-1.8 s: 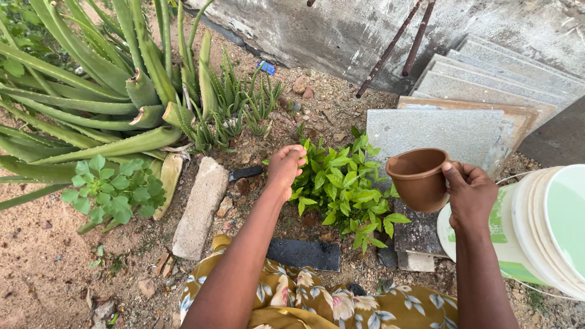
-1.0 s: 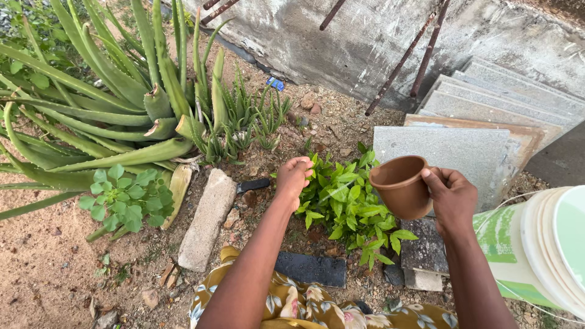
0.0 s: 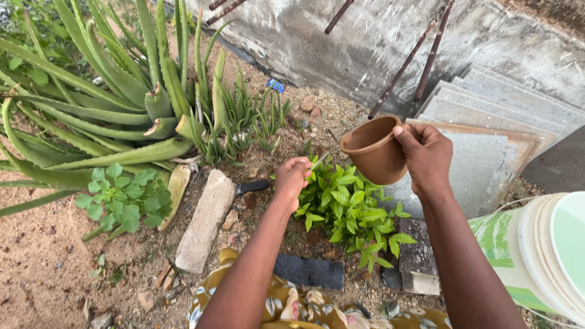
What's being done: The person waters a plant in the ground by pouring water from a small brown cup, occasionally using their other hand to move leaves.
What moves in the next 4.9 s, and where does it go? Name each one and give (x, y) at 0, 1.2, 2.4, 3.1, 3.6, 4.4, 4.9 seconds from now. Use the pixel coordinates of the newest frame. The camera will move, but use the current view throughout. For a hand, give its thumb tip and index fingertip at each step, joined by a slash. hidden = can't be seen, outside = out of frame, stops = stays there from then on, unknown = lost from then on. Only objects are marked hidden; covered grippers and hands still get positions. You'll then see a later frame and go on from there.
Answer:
small brown cup: (376, 150) (398, 152) (436, 173) (443, 182) (448, 195) (451, 209) (450, 211)
right hand: (399, 128)/(401, 131) (419, 132)/(422, 135) (461, 156)/(464, 158) (469, 165)/(472, 168) (476, 183)/(478, 184) (481, 199)/(482, 201) (479, 200)/(480, 201)

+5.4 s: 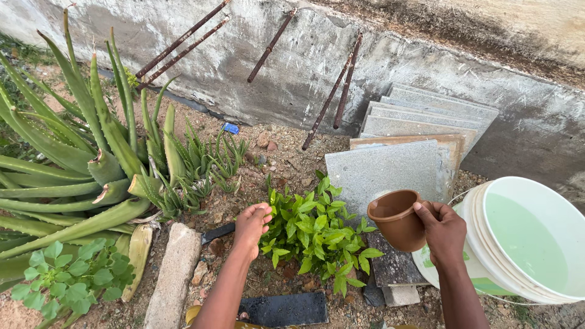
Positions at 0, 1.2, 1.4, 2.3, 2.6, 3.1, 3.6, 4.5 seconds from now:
small brown cup: (399, 219) (386, 214) (384, 210) (364, 191) (350, 186) (325, 179) (316, 168) (353, 156)
right hand: (418, 205)/(421, 205) (402, 199)/(406, 200) (398, 196)/(403, 198) (378, 174)/(384, 175) (362, 169)/(368, 169) (333, 160)/(339, 161) (323, 147)/(331, 148) (364, 132)/(370, 133)

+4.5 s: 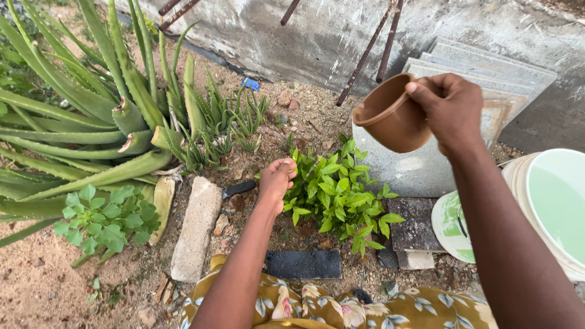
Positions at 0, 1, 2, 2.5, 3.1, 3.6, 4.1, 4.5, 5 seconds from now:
small brown cup: (394, 113) (436, 137) (461, 161) (437, 154) (391, 130) (364, 111) (379, 110) (396, 118) (418, 132)
right hand: (411, 85)/(417, 88) (459, 115)/(464, 117) (488, 140)/(494, 141) (457, 133)/(463, 134) (406, 106)/(412, 106) (376, 87)/(383, 86) (389, 83)/(396, 83) (407, 94)/(415, 94) (431, 110)/(441, 110)

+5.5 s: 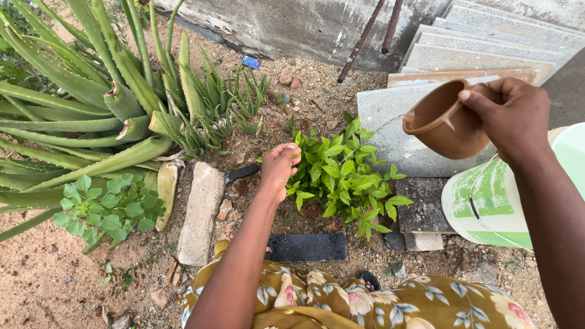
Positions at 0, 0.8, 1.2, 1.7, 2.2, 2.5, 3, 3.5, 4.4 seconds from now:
small brown cup: (447, 119) (481, 150) (580, 163) outside (570, 209) (552, 194) (539, 158) (523, 117) (374, 124)
left hand: (291, 148)/(296, 146) (291, 150)/(296, 147) (291, 150)/(294, 148) (303, 157)/(306, 157) (336, 161)/(338, 160) (339, 162)/(341, 160) (307, 157)/(309, 156) (341, 175)/(347, 176) (379, 166)/(344, 146)
right hand: (467, 95)/(476, 96) (506, 130)/(516, 130) outside outside outside outside (563, 153)/(559, 161) (543, 129)/(540, 136) (404, 104)/(404, 108)

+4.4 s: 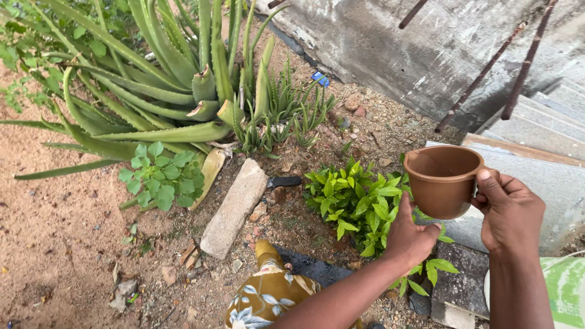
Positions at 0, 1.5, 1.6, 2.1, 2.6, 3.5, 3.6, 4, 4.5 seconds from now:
small brown cup: (443, 181) (431, 185) (432, 185) (431, 186) (434, 186) (446, 191) (447, 193) (458, 198) (464, 203)
left hand: (437, 227)/(400, 192) (434, 230)/(411, 197) (435, 230)/(411, 197) (434, 230)/(413, 198) (433, 234)/(406, 199) (426, 238)/(414, 213) (415, 230)/(409, 212) (359, 189)/(359, 183) (354, 184)/(357, 181)
right hand: (486, 173)/(484, 176) (465, 177)/(467, 182) (466, 177)/(467, 181) (465, 179)/(468, 183) (469, 178)/(472, 184) (482, 183)/(483, 186) (484, 184)/(484, 187) (491, 189)/(493, 196) (497, 195)/(498, 200)

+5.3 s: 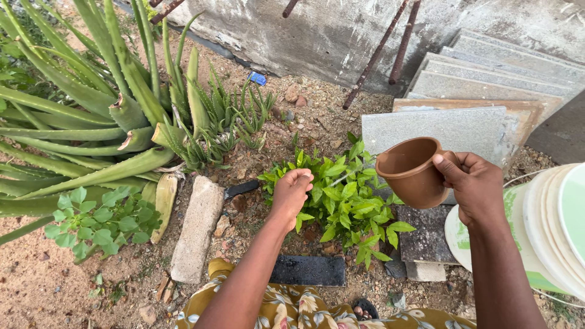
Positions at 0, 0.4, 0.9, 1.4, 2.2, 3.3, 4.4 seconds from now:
small brown cup: (412, 172) (418, 173) (431, 173) (437, 172) (456, 169) (464, 171) (382, 148)
left hand: (309, 176)/(310, 172) (311, 177)/(312, 174) (311, 178)/(313, 174) (312, 178)/(313, 174) (313, 179)/(314, 175) (318, 184)/(319, 180) (260, 154)/(263, 151)
right hand: (438, 158)/(441, 162) (445, 158)/(448, 163) (458, 157)/(461, 161) (466, 156)/(470, 160) (490, 153)/(494, 159) (496, 154)/(500, 158) (399, 123)/(405, 129)

